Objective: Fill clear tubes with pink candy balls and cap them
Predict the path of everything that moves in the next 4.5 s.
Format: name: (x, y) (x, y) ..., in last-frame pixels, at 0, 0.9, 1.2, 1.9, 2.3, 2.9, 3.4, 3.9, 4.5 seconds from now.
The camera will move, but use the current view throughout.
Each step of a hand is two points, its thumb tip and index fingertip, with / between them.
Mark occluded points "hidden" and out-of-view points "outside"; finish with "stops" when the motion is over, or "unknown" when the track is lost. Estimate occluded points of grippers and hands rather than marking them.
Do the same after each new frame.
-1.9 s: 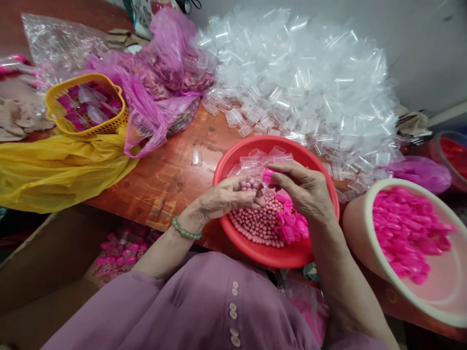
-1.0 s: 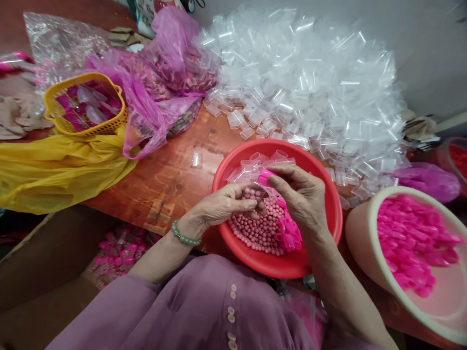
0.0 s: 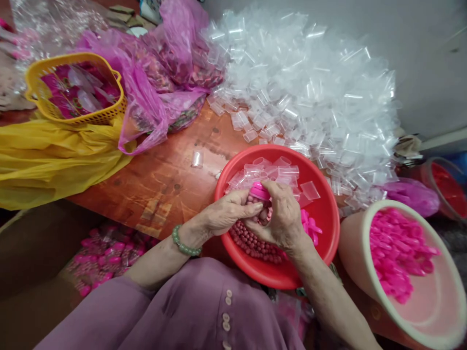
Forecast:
clear tube of pink candy: (256, 204) (255, 205) (254, 202) (261, 218) (206, 231) (102, 267) hidden hidden hidden
bright pink cap: (260, 192) (258, 194) (255, 190) (264, 200) (212, 215) (108, 258) hidden hidden hidden
clear tube of pink candy: hidden hidden hidden hidden hidden (255, 202) (252, 218) (257, 213) (247, 204)
left hand: (269, 206)/(267, 212) (275, 207)/(264, 211) (270, 200)/(264, 210) (260, 187)/(272, 203) (211, 203)/(229, 211) (115, 254)/(108, 262) (179, 240)/(186, 234) (236, 167)/(236, 162) (253, 183)/(258, 181)
right hand: (246, 213)/(259, 181) (247, 215)/(255, 182) (244, 213)/(254, 178) (246, 224)/(263, 197) (263, 209)/(279, 178) (253, 206)/(255, 200) (250, 224)/(250, 218) (257, 219)/(255, 218) (240, 220)/(238, 211)

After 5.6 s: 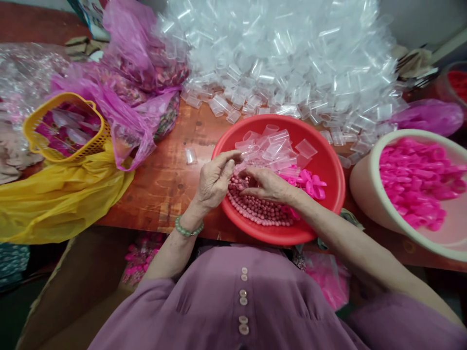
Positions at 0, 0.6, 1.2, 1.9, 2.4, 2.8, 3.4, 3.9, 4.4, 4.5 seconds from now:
clear tube of pink candy: (241, 179) (256, 172) (256, 170) (253, 174) (252, 179) (251, 182) (252, 175) (252, 178) (251, 178) (249, 174)
left hand: (234, 162)/(242, 155) (259, 180)/(263, 176) (259, 176)/(256, 178) (263, 183)/(258, 179) (264, 190)/(266, 180) (265, 194)/(264, 187) (261, 184)/(257, 170) (270, 187)/(262, 180) (269, 185)/(263, 177) (268, 182)/(262, 178)
right hand: (242, 191)/(238, 181) (259, 184)/(249, 175) (255, 181)/(267, 173) (271, 167)/(260, 171) (261, 178)/(253, 178) (262, 177)/(257, 181) (266, 185)/(258, 186) (275, 169)/(272, 172) (280, 188)/(285, 185) (282, 191)/(285, 189)

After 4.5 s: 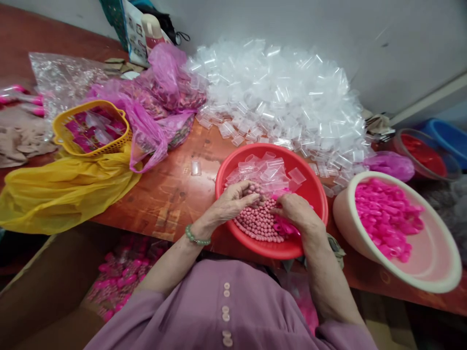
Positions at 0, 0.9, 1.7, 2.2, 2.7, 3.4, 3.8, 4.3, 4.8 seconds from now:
clear tube of pink candy: (252, 189) (250, 197) (249, 196) (257, 201) (255, 195) (249, 190) (251, 190) (252, 192) (253, 198)
bright pink cap: hidden (277, 197) (279, 195) (281, 195) (269, 190) (267, 191) (271, 193) (268, 182) (258, 189)
left hand: (267, 196)/(261, 193) (264, 208)/(261, 201) (263, 209)/(261, 192) (275, 211)/(268, 205) (270, 208)/(263, 200) (264, 193)/(261, 190) (269, 196)/(263, 191) (268, 198)/(263, 192) (270, 207)/(267, 200)
right hand: (275, 210)/(277, 208) (276, 187)/(272, 184) (259, 199)/(261, 199) (286, 162)/(281, 171) (266, 177)/(266, 178) (257, 204)/(265, 183) (260, 202)/(268, 185) (267, 184)/(272, 173) (261, 192)/(258, 184)

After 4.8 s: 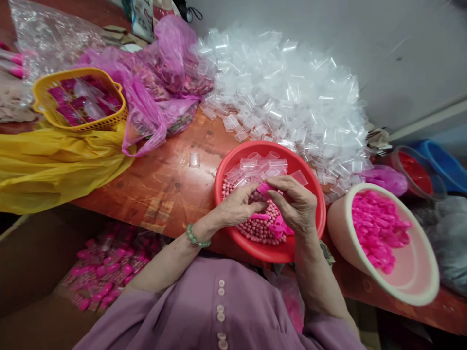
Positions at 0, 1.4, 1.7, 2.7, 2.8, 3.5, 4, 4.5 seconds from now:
clear tube of pink candy: (256, 196) (252, 195) (250, 193) (252, 190) (251, 189) (252, 192) (249, 197) (247, 199)
bright pink cap: (263, 188) (255, 184) (252, 182) (256, 180) (255, 179) (254, 181) (253, 182) (250, 187)
left hand: (274, 208)/(270, 201) (271, 195)/(268, 197) (268, 193)/(265, 196) (275, 194)/(264, 193) (275, 193)/(263, 192) (266, 190)/(261, 202) (249, 164)/(262, 193) (251, 176)/(256, 191)
right hand: (266, 191)/(264, 182) (246, 203)/(251, 172) (245, 203)/(248, 170) (260, 182)/(260, 173) (261, 182)/(259, 174) (244, 201)/(254, 170) (239, 205)/(252, 167) (241, 205)/(247, 173)

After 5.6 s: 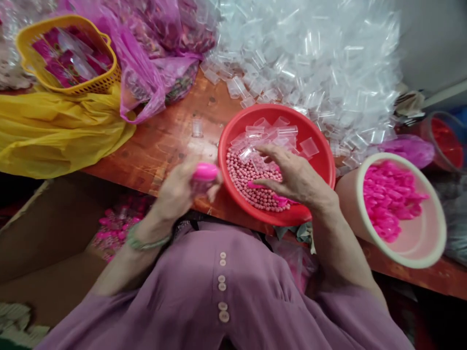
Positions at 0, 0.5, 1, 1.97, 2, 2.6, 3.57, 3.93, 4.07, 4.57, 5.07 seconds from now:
clear tube of pink candy: (202, 185) (121, 234) hidden hidden hidden hidden hidden hidden hidden hidden hidden
bright pink cap: (207, 172) (127, 226) hidden hidden hidden hidden hidden hidden hidden hidden hidden
clear tube of pink candy: hidden hidden hidden (244, 157) (244, 157) (245, 150) (244, 179) (259, 183) (258, 174) (255, 158) (257, 155)
left hand: (207, 152)/(222, 184) (133, 224)/(129, 236) (194, 160)/(198, 157) (229, 154)/(231, 136) (229, 154)/(231, 136) (231, 153)/(230, 136) (246, 167)/(244, 156) (262, 185)/(259, 176) (262, 175)/(265, 168) (264, 169)/(265, 163) (268, 164)/(267, 161)
right hand: (255, 178)/(252, 154) (255, 182)/(254, 184) unknown

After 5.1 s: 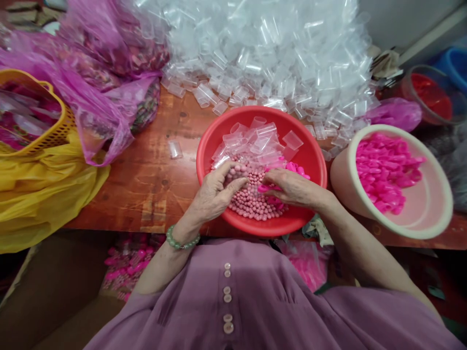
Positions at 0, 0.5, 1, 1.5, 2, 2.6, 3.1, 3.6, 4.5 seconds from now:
clear tube of pink candy: (236, 172) (238, 179) (235, 174) (231, 168) (224, 165) (220, 166) (224, 165) (220, 166) (225, 170)
bright pink cap: (265, 189) (248, 170) (255, 166) (235, 143) (231, 152) (230, 157) (231, 157) (232, 150) (214, 157)
left hand: (249, 180)/(247, 175) (256, 188)/(255, 182) (252, 181)/(248, 174) (256, 176)/(245, 169) (244, 166)/(236, 158) (244, 165)/(240, 164) (243, 161)/(240, 154) (233, 168)/(232, 148) (244, 171)/(247, 170)
right hand: (262, 190)/(265, 191) (255, 175)/(242, 165) (267, 172)/(253, 164) (251, 138)/(257, 130) (248, 156)/(249, 147) (235, 174)/(239, 159) (244, 169)/(237, 151) (248, 153)/(241, 140) (237, 162)/(232, 159)

